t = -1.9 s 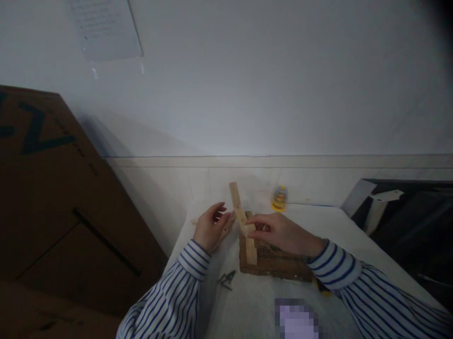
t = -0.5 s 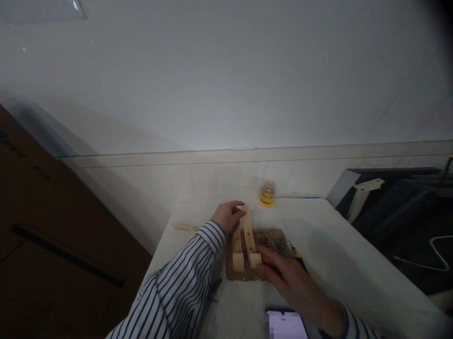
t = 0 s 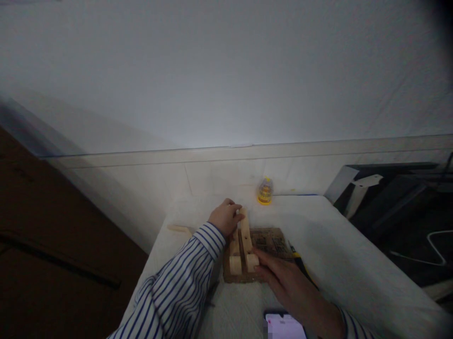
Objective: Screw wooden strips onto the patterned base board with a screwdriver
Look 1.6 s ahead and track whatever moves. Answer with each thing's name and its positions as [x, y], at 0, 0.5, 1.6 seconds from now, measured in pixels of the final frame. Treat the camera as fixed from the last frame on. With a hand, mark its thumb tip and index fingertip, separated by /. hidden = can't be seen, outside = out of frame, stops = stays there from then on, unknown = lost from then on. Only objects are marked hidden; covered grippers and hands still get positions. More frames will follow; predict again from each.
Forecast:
left hand: [243, 215]/[243, 208] [235, 252]/[236, 240] [251, 277]/[252, 253]
right hand: [258, 268]/[249, 252] [257, 268]/[247, 250] [269, 242]/[261, 228]

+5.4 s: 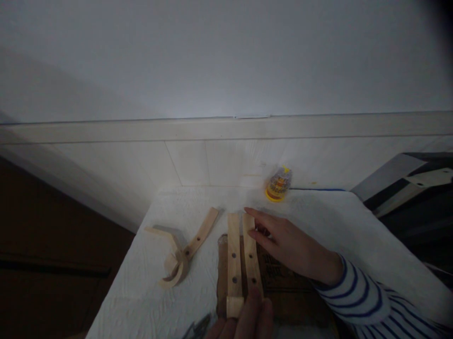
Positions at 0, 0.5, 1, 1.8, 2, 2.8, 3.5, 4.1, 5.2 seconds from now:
wooden hook strip with two holes: [251, 256] [251, 256] [252, 268] stops
right hand: [253, 232]/[242, 211] [253, 232]/[244, 210] [289, 237]/[280, 224] outside outside outside outside unknown

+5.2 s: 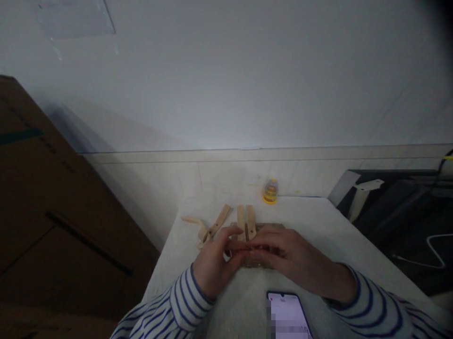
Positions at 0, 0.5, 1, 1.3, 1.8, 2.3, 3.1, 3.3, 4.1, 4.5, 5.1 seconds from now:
small metal screw: [249, 248] [251, 226] [253, 218] [254, 216] [252, 216] [251, 221] hidden hidden hidden hidden hidden
left hand: [245, 254]/[242, 235] [251, 230]/[248, 226] [253, 224]/[253, 221] [251, 223]/[254, 221] [250, 219]/[253, 216] [242, 227]/[244, 228] [248, 230]/[239, 229] stops
right hand: [251, 253]/[244, 252] [252, 228]/[249, 231] [257, 220]/[253, 224] [257, 216]/[254, 222] [254, 215]/[249, 217] [252, 220]/[251, 225] [254, 224]/[250, 228] stops

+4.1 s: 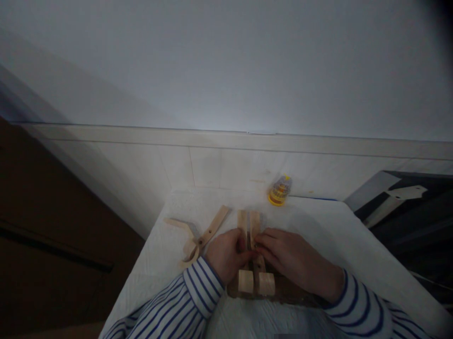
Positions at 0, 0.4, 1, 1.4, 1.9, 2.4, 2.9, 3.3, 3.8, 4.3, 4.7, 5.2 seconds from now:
black and yellow screwdriver: [327, 303] [327, 303] [327, 303] [327, 303] [327, 303] [327, 303] [327, 303] [327, 303] [327, 303] [327, 303] [327, 303] [320, 286]
left hand: [254, 254]/[242, 251] [254, 255]/[242, 251] [256, 254]/[243, 252] [255, 254]/[243, 252] [255, 255]/[243, 252] [256, 255]/[244, 253] [257, 255]/[249, 250] [257, 255]/[253, 248] [256, 255]/[251, 248] [255, 255]/[252, 248] [256, 254]/[251, 248] [253, 250]/[249, 244]
right hand: [262, 249]/[258, 252] [262, 248]/[257, 252] [263, 246]/[258, 254] [263, 246]/[259, 257] [263, 247]/[259, 256] [262, 248]/[256, 251] [263, 247]/[259, 253] [262, 247]/[259, 254] [262, 248]/[258, 252] [280, 248]/[272, 245] [327, 275]/[325, 277] [342, 322]/[346, 325]

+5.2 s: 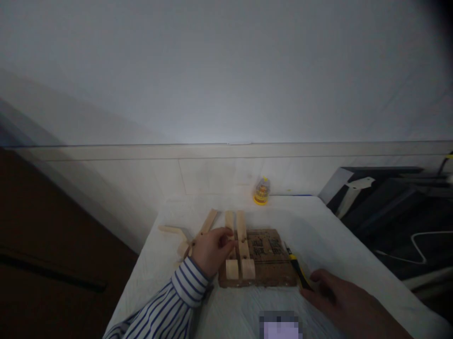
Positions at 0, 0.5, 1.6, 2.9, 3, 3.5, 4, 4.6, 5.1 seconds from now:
black and yellow screwdriver: [299, 270] [327, 275] [300, 241] [247, 227] [247, 228] [243, 229] [239, 228] [234, 228] [232, 229]
left hand: [235, 241]/[233, 238] [227, 249]/[228, 247] [241, 247]/[240, 243] [241, 247]/[243, 245] [241, 247]/[244, 244] stops
right hand: [306, 289]/[311, 293] [329, 276]/[328, 277] [297, 220]/[293, 223] [258, 220]/[258, 221] [258, 220]/[258, 221] [253, 221]/[255, 223] [251, 223]/[253, 226] [246, 224]/[249, 226] [242, 226]/[242, 219]

